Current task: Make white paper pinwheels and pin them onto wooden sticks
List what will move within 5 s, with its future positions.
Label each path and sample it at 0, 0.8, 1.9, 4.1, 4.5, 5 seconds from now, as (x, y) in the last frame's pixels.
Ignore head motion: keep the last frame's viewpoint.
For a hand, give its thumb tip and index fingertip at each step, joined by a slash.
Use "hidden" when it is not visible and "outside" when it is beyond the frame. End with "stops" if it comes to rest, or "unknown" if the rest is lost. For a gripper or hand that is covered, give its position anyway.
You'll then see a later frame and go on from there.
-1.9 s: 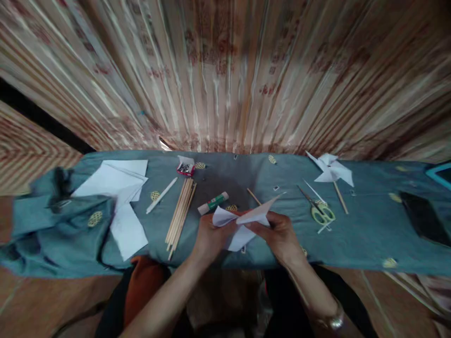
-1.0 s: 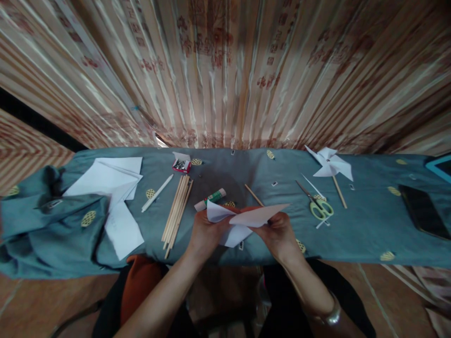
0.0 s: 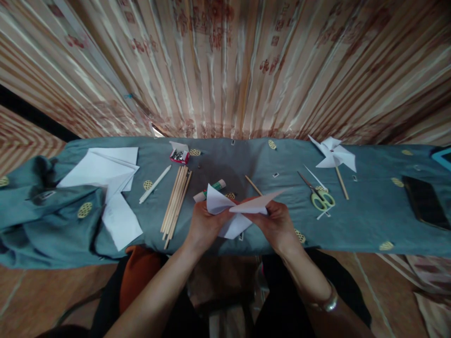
white paper pinwheel: (235, 210) (236, 210) (230, 216) hidden (272, 234) (282, 230)
wooden stick: hidden hidden hidden (178, 204) (238, 231) (249, 231)
left hand: (244, 209)/(237, 206) (243, 208)/(235, 208) (234, 214)/(232, 213) (186, 194)/(190, 189) (243, 227)/(243, 229) (254, 231)/(253, 231)

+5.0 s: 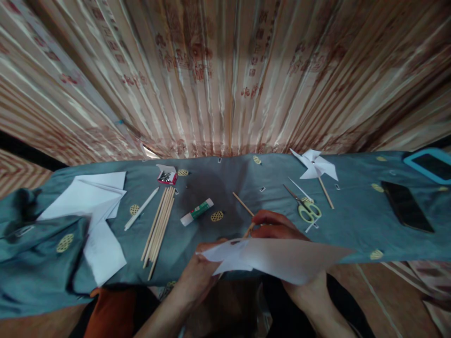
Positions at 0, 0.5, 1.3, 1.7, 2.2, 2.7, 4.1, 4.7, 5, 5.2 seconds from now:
white paper pinwheel: (261, 254) (261, 253) (250, 240) (237, 231) (224, 244) (223, 255) (224, 251) stops
wooden stick: (233, 255) (232, 256) (228, 261) (222, 275) (217, 305) (218, 319) (223, 310) stops
left hand: (237, 256)/(238, 254) (237, 255)/(239, 257) (234, 255)/(236, 252) (234, 264)/(233, 262) (229, 293)/(225, 281) (224, 298)/(226, 288) (230, 292)/(231, 297) (231, 291)/(232, 296) (230, 292)/(233, 296) (227, 294)/(233, 296)
right hand: (261, 240)/(252, 240) (264, 241)/(254, 242) (257, 237)/(256, 234) (238, 229)/(240, 225) (220, 245)/(224, 240) (224, 256)/(227, 256) (225, 251)/(232, 247) (228, 254)/(232, 251) stops

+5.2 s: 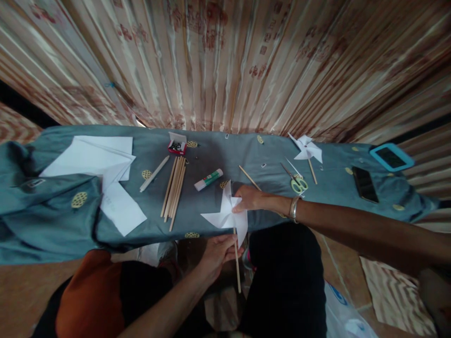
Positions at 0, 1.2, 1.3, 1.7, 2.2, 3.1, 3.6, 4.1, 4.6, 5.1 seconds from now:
white paper pinwheel: (231, 211) (245, 175) (241, 167) (231, 133) (237, 137) (274, 143) (267, 137) (268, 139) (263, 138) (267, 140)
wooden stick: (236, 248) (238, 215) (236, 208) (233, 176) (236, 176) (263, 178) (258, 172) stops
left hand: (241, 234)/(241, 241) (248, 202)/(244, 212) (246, 194)/(242, 202) (239, 162)/(235, 168) (245, 168)/(240, 171) (269, 181)/(263, 179) (262, 176)/(260, 175) (263, 177)/(259, 177) stops
right hand: (235, 213)/(238, 210) (259, 162)/(252, 173) (274, 151)/(259, 161) (232, 195)/(228, 201) (233, 192)/(229, 199) (297, 158)/(292, 154) (273, 167)/(269, 176) (273, 169)/(269, 175) (276, 166)/(271, 170) (278, 165)/(274, 167)

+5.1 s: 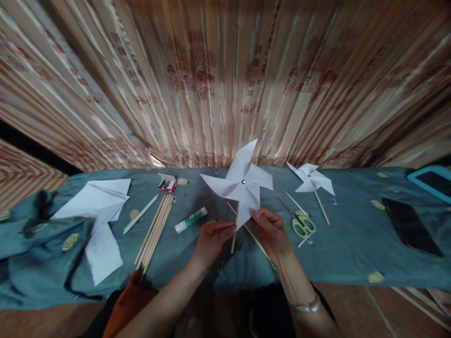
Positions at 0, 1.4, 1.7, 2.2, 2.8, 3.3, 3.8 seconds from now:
left hand: (240, 228)/(240, 224) (232, 230)/(231, 228) (231, 230)/(232, 228) (234, 231)/(233, 228) (236, 233)/(236, 230) (235, 235)/(235, 233) (238, 236)/(238, 234)
right hand: (253, 213)/(251, 214) (252, 214)/(256, 215) (246, 220)/(248, 220) (243, 223)/(244, 222) (242, 224)/(242, 223) (263, 211)/(253, 210) (254, 213)/(251, 210)

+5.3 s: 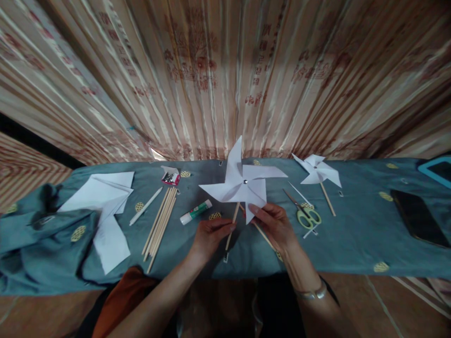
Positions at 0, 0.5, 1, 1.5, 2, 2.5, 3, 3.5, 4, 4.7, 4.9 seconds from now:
white paper pinwheel: (245, 182) (246, 181) (247, 182) (240, 178) (242, 187) (238, 187) (238, 188) (238, 189) (240, 190) (245, 193) (244, 193)
wooden stick: (235, 219) (234, 218) (236, 221) (230, 216) (230, 224) (228, 222) (227, 222) (228, 223) (229, 225) (233, 228) (233, 228)
left hand: (237, 226)/(236, 224) (236, 225)/(236, 224) (239, 227)/(240, 223) (233, 224)/(232, 223) (231, 231)/(232, 230) (228, 229)/(230, 230) (226, 230)/(228, 231) (228, 231)/(231, 235) (229, 233)/(230, 236) (234, 235)/(234, 242) (235, 235)/(236, 238)
right hand: (251, 208)/(249, 206) (256, 207)/(256, 208) (244, 213)/(245, 217) (277, 202)/(273, 208) (266, 202)/(267, 200) (249, 211)/(251, 211) (245, 214)/(247, 214) (242, 215)/(243, 214) (261, 208)/(250, 203) (254, 205)/(254, 205) (250, 208)/(250, 207)

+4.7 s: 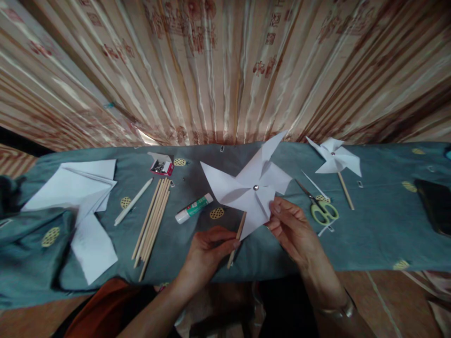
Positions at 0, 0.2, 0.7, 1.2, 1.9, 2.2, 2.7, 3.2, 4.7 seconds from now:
wooden stick: (240, 231) (240, 229) (239, 229) (236, 229) (235, 231) (236, 230) (236, 226) (236, 229) (232, 235)
left hand: (242, 240)/(241, 247) (243, 239)/(243, 242) (242, 238)/(243, 237) (237, 239)/(239, 235) (235, 241)/(237, 239) (235, 239)/(238, 239) (236, 236)/(236, 239) (239, 237)/(240, 233) (235, 244)/(237, 245)
right hand: (271, 206)/(268, 204) (267, 210)/(263, 206) (252, 212)/(252, 222) (308, 195)/(303, 193) (281, 201)/(277, 196) (277, 203)/(274, 198) (269, 208)/(266, 203) (256, 213)/(256, 210) (275, 206)/(271, 199)

